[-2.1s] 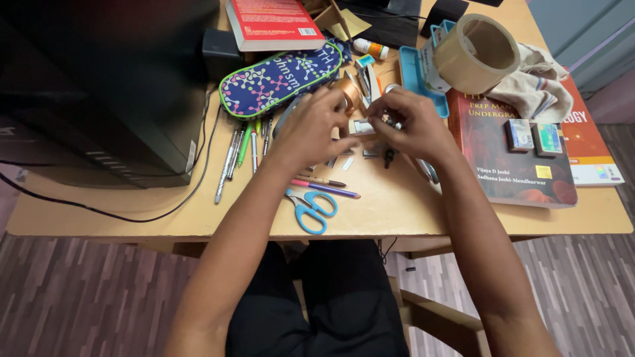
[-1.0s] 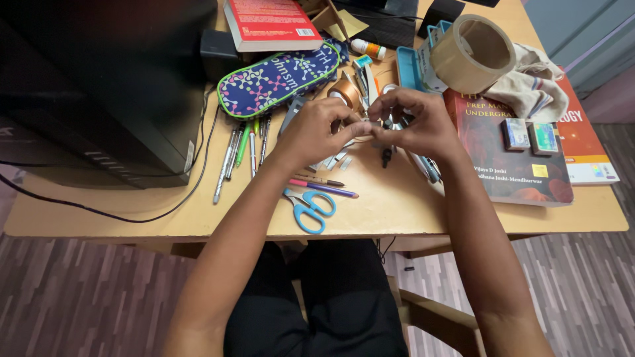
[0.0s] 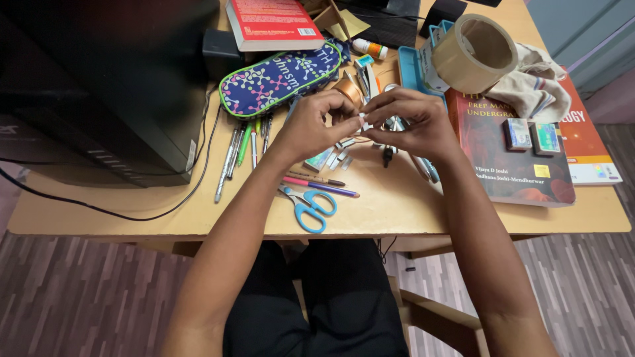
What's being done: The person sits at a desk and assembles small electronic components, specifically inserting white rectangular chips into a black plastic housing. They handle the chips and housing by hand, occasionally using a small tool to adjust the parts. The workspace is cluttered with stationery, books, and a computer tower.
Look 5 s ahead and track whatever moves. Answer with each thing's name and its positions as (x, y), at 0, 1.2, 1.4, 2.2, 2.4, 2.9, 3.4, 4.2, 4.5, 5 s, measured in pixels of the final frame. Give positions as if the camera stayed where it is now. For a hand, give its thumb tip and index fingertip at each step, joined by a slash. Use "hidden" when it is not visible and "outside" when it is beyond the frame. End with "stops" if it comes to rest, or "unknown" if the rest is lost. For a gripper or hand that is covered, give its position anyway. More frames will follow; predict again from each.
stacked silver staple strips: (362, 119) (367, 112) (366, 117) (365, 118) (362, 118) (363, 116) (358, 123) (366, 108) (359, 110) (360, 105)
left hand: (360, 123)/(353, 119) (363, 123)/(360, 111) (362, 126)/(360, 115) (362, 128)/(359, 121) (359, 125)/(357, 119) (354, 115)/(351, 114) (347, 125)/(351, 119) (358, 112)/(356, 108) (353, 109)/(353, 96) (354, 109)/(355, 95)
right hand: (368, 134)/(367, 119) (375, 122)/(375, 105) (374, 129)/(371, 108) (371, 128)/(371, 110) (366, 127)/(366, 111) (368, 126)/(370, 112) (369, 134)/(365, 121) (369, 118)/(370, 101) stops

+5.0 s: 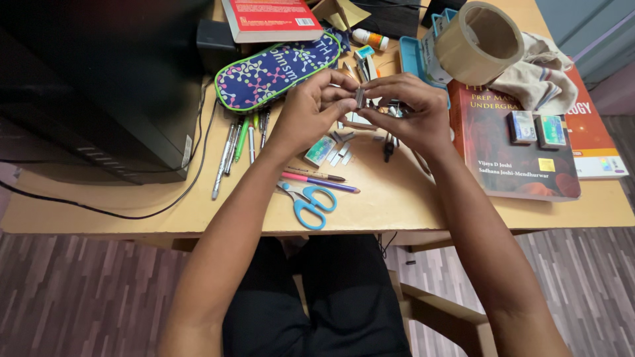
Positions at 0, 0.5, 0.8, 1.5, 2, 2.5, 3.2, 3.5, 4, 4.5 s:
stacked silver staple strips: (359, 97) (358, 96) (355, 116) (355, 117) hidden hidden hidden hidden hidden hidden
short silver staple strip: (347, 137) (347, 137) (347, 137) (347, 137) (347, 137) (347, 137) (347, 137) (347, 137) (345, 127) (354, 105)
left hand: (353, 102)/(353, 87) (354, 103)/(352, 86) (345, 114)/(351, 97) (347, 121)/(349, 116) (348, 121)/(348, 117) (346, 122)/(349, 114) (347, 121)/(350, 115) (346, 118)/(349, 110) (333, 131)/(340, 127) (347, 124)/(345, 113)
right hand: (363, 111)/(366, 95) (362, 111)/(364, 96) (368, 123)/(369, 111) (365, 122)/(365, 112) (373, 126)/(362, 115) (377, 126)/(361, 110) (382, 122)/(367, 114) (385, 115)/(370, 107) (361, 134)/(353, 122) (367, 109)/(364, 99)

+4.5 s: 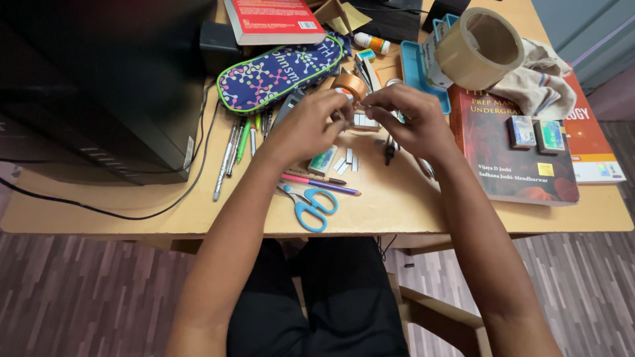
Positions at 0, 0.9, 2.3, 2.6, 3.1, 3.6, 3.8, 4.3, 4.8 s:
short silver staple strip: (357, 107) (358, 111) (367, 122) stops
left hand: (349, 126)/(348, 115) (351, 110)/(347, 93) (350, 128)/(353, 124) stops
right hand: (370, 112)/(367, 101) (363, 121)/(357, 104) (373, 125)/(375, 114) (377, 129)/(376, 118) (381, 128)/(376, 116) (384, 125)/(380, 116) (379, 123)/(381, 113) (382, 119)/(385, 110) (381, 128)/(377, 121)

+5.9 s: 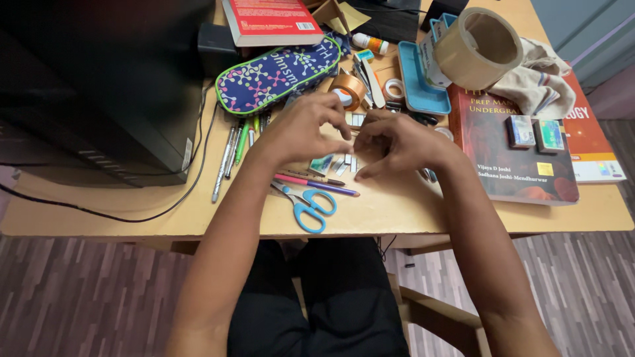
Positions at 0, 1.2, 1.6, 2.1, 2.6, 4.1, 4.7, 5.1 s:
small open staple box tray: (356, 120) hidden hidden hidden (369, 122) stops
bunch of silver staple strips: (347, 162) (360, 123) (356, 119) (358, 121) (374, 119) stops
left hand: (349, 152)/(345, 138) (356, 123)/(355, 110) (355, 115)/(353, 104) (358, 121)/(356, 99) (363, 138)/(363, 129) stops
right hand: (363, 179)/(360, 151) (369, 133)/(365, 112) (369, 135)/(362, 110) (365, 135)/(358, 112) (380, 128)/(377, 107) (379, 136)/(372, 120) (386, 123)/(378, 114) (391, 122)/(384, 115)

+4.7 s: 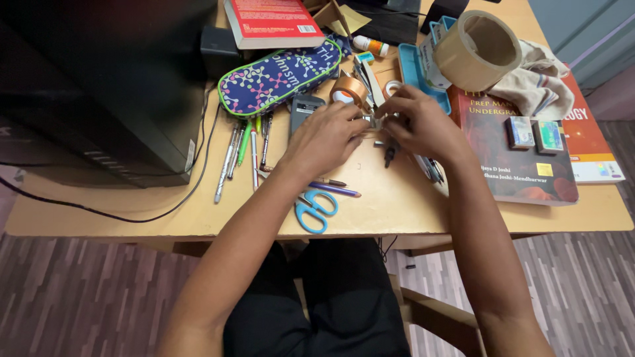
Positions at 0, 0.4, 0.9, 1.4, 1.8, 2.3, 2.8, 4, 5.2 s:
left hand: (361, 139)/(365, 129) (361, 139)/(366, 128) (363, 139)/(365, 128) (360, 139)/(364, 130) (362, 140)/(364, 131) (360, 141)/(363, 131) (362, 139)/(365, 128) (360, 138)/(362, 126) (342, 141)/(340, 130)

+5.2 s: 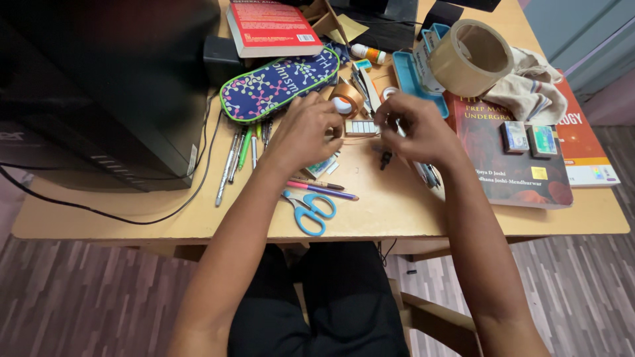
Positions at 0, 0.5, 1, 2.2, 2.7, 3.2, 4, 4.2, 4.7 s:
small silver staple piece: hidden hidden hidden (344, 117) (350, 115) (351, 107) stops
drawing compass with black top: (386, 157) (386, 157) (375, 150) stops
left hand: (339, 143)/(337, 132) (333, 136)/(329, 127) (336, 136)/(331, 126) (342, 116)/(336, 105) (342, 118)/(339, 112) (347, 115)/(345, 101) (349, 110)/(351, 101) (348, 109)/(354, 101) (344, 113)/(343, 90)
right hand: (381, 131)/(378, 122) (402, 150)/(395, 135) (393, 152)/(383, 138) (391, 133)/(389, 127) (359, 120)/(359, 114) (362, 117)/(359, 110) stops

